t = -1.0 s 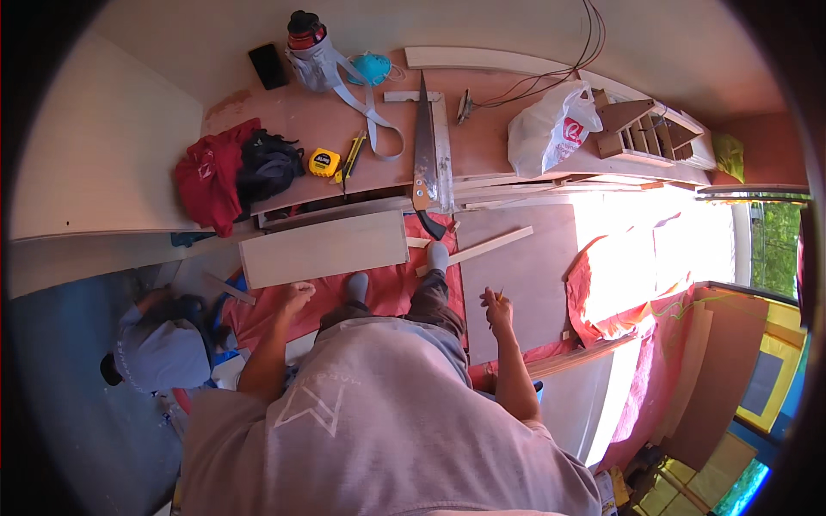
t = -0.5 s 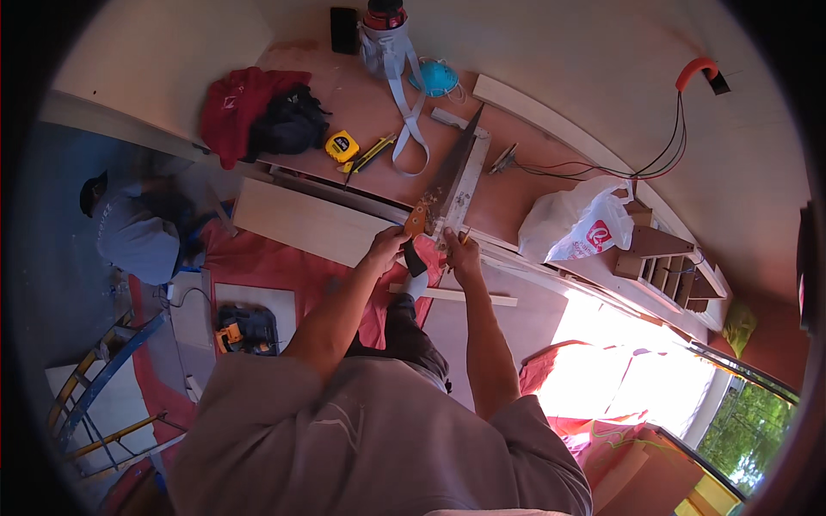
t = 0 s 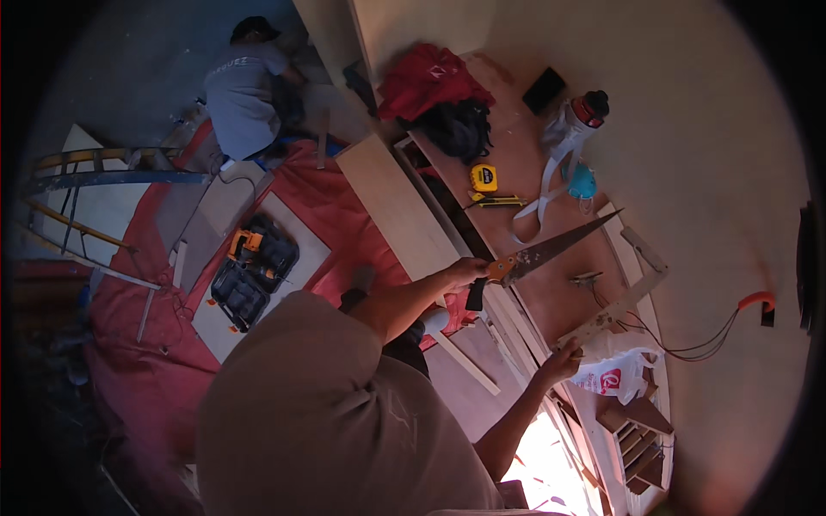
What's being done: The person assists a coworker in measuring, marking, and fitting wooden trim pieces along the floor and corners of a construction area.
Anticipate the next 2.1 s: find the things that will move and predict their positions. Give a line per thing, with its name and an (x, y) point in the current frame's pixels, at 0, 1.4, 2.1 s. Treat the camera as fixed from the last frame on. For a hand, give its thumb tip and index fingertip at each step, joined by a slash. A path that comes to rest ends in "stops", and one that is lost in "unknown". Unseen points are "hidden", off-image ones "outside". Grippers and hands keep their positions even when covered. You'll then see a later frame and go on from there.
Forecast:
metal L-shaped carpenter's square: (618, 307) (158, 211) (118, 151)
left hand: (489, 271)/(493, 270) (140, 243)/(147, 244) (115, 181)/(121, 181)
right hand: (577, 340)/(566, 344) (185, 164)/(193, 162) (186, 131)/(190, 132)

